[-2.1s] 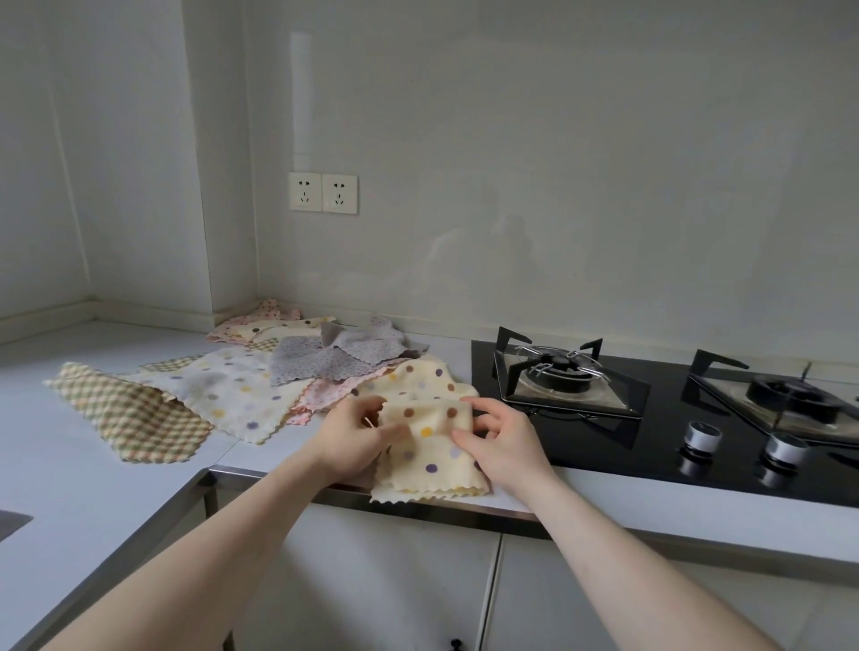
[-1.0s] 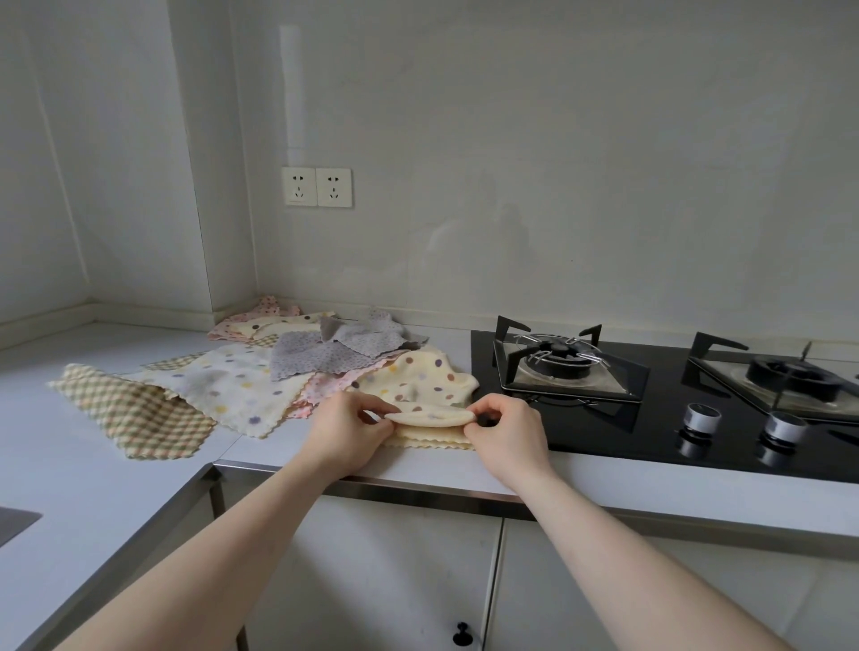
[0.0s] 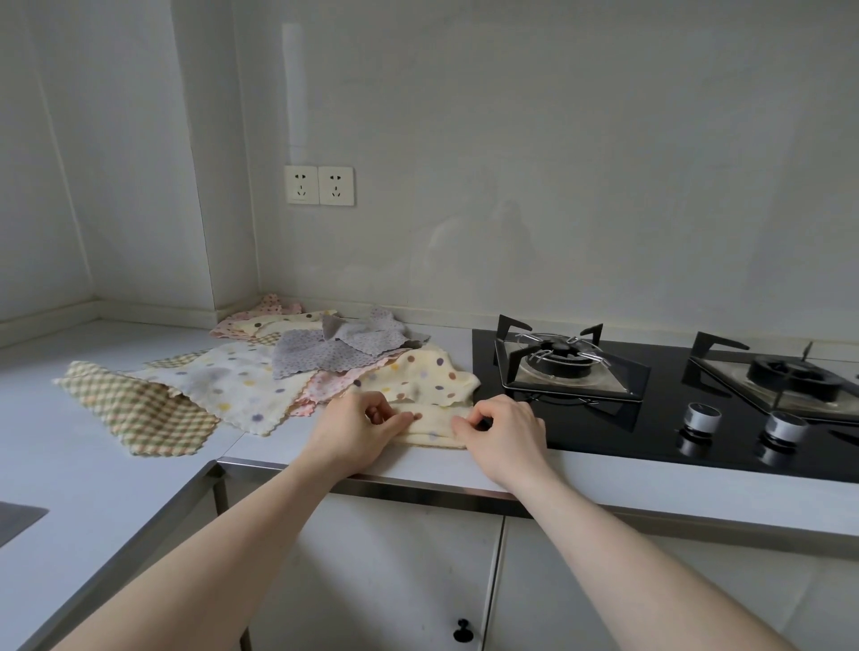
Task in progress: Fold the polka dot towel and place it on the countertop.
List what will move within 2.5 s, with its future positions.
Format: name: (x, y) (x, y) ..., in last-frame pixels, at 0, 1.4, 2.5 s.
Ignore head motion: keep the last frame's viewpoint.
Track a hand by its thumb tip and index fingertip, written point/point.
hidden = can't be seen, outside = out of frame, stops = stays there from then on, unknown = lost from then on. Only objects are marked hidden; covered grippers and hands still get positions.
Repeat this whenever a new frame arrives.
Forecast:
cream polka dot towel: (432, 425) (426, 418) outside
left hand: (412, 412)/(388, 428) (409, 412)/(405, 400) (817, 200)/(814, 205)
right hand: (455, 414)/(471, 435) (449, 433)/(454, 423) outside

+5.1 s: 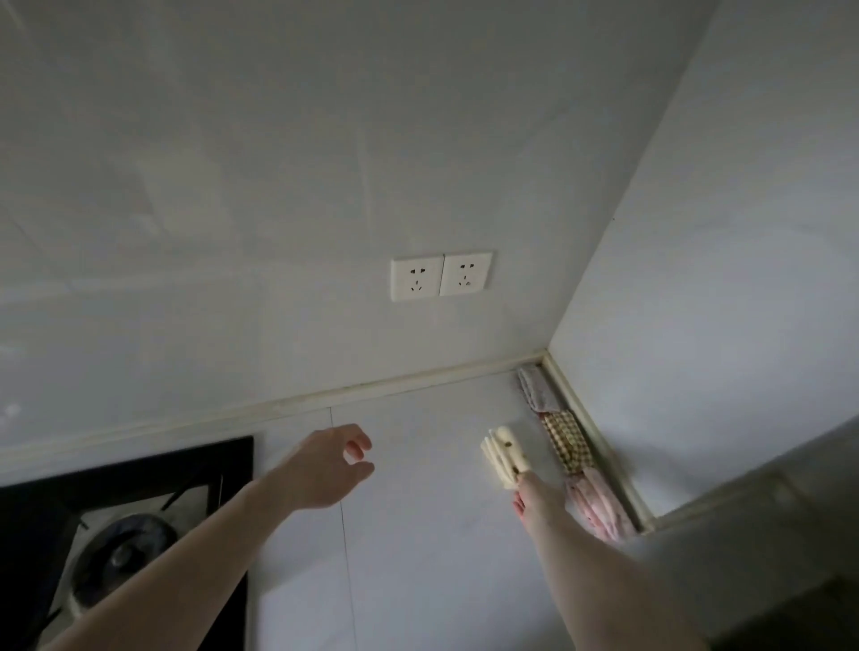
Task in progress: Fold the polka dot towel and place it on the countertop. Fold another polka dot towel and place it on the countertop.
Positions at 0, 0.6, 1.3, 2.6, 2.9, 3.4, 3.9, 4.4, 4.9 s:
cream polka dot towel: (507, 458) (617, 584) (637, 580) hidden hidden hidden hidden hidden hidden
left hand: (370, 462)/(370, 448) (448, 489)/(447, 477) (450, 493)/(450, 482) outside outside unknown
right hand: (518, 484)/(514, 490) (652, 611)/(655, 640) (660, 609)/(669, 642) outside outside outside outside outside outside

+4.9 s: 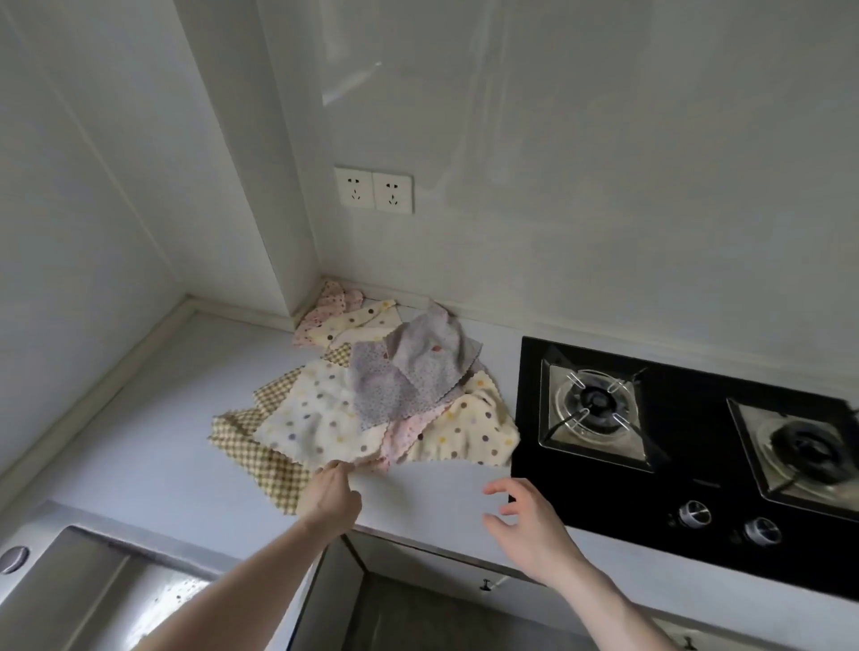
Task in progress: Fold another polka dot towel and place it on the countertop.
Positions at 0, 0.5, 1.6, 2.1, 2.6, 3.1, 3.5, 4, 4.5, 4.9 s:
pale cream polka dot towel: (319, 419) (343, 390) (503, 537) (495, 520) (496, 493) (504, 479) (510, 466) (513, 487) (509, 494) (514, 487)
left hand: (352, 488)/(351, 460) (351, 358)/(350, 346) (456, 458)/(444, 471) (464, 458)/(456, 463) (452, 460)/(451, 464) (454, 447)/(457, 455) (464, 457)/(466, 453) (460, 527)/(459, 506) (461, 535)/(460, 517) (539, 540)/(538, 496)
right hand: (486, 511)/(483, 491) (434, 475)/(445, 442) (550, 493)/(542, 499) (540, 471)/(540, 473) (543, 475)/(545, 481) (567, 466)/(560, 460) (574, 475)/(569, 476) (570, 546)/(565, 551) (562, 571)/(562, 571) (570, 519)/(581, 494)

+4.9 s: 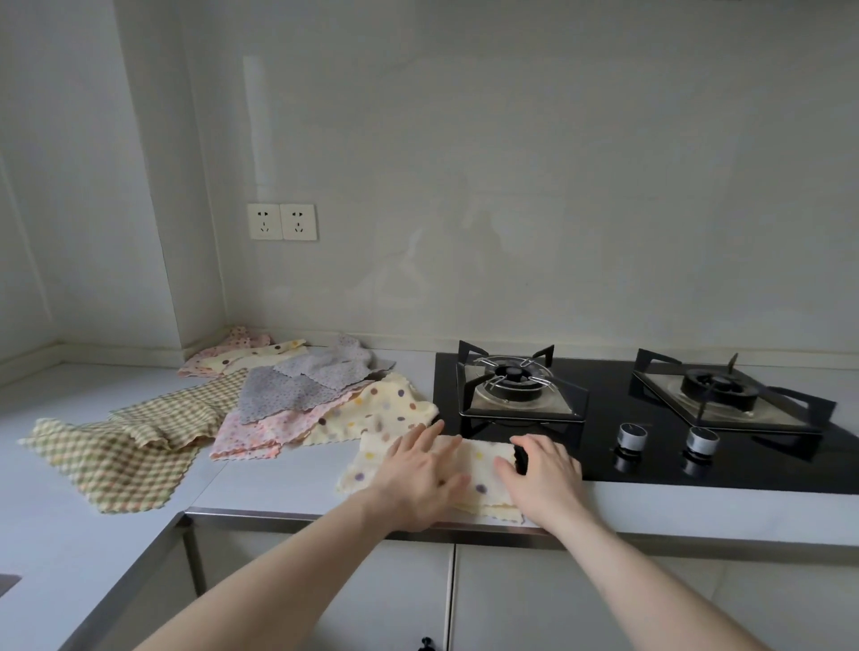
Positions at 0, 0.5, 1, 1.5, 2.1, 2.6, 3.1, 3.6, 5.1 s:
pale cream polka dot towel: (443, 478) (441, 471) (447, 465) (414, 463) (408, 461) (415, 462) (414, 465) (415, 456) (415, 463)
left hand: (466, 471)/(459, 433) (397, 440)/(386, 421) (387, 453)/(377, 441) (377, 449)/(379, 441) (367, 440)/(375, 436) (402, 443)/(389, 424) (389, 449)/(391, 433) (385, 436)/(396, 438) (398, 450)/(374, 467)
right hand: (501, 455)/(510, 437) (521, 450)/(523, 450) (529, 428)/(532, 416) (434, 411)/(447, 393) (435, 423)/(435, 409) (435, 430)/(451, 433) (437, 445)/(441, 441) (452, 444)/(437, 432) (434, 452)/(452, 462)

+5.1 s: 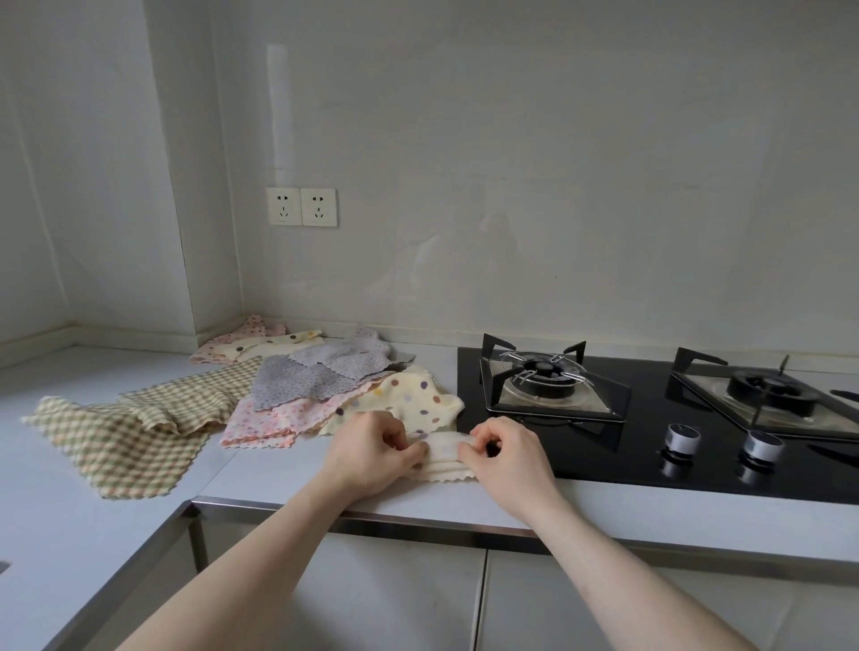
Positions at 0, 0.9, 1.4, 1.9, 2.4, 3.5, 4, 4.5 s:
pale cream polka dot towel: (442, 458) (442, 440) (440, 416) (509, 244) (774, 188) outside outside outside
left hand: (423, 443)/(397, 460) (423, 426)/(406, 438) (411, 425)/(409, 429) (470, 260)/(460, 260) (695, 213)/(693, 207) outside outside outside
right hand: (463, 447)/(483, 459) (468, 444)/(475, 433) (458, 436)/(460, 420) (557, 276)/(561, 271) (815, 206)/(818, 222) outside outside outside

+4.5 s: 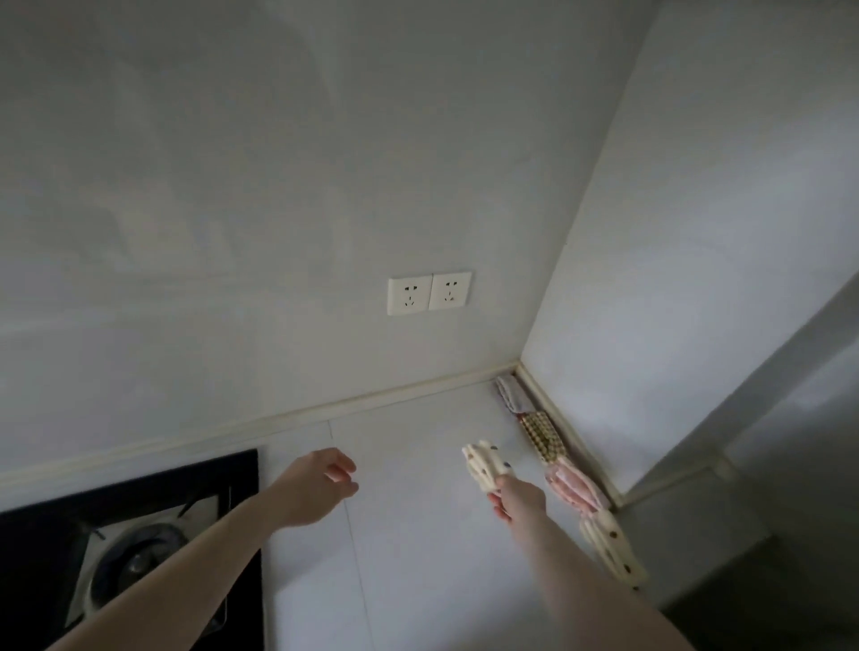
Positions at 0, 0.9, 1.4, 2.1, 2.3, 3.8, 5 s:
pale cream polka dot towel: (487, 467) (493, 407) (494, 401) hidden hidden hidden hidden
left hand: (352, 488)/(352, 476) (369, 471)/(366, 461) (345, 493)/(342, 483) outside outside outside outside
right hand: (498, 484)/(496, 494) (492, 435)/(490, 428) (471, 464)/(480, 457) outside/(110, 642) outside outside outside

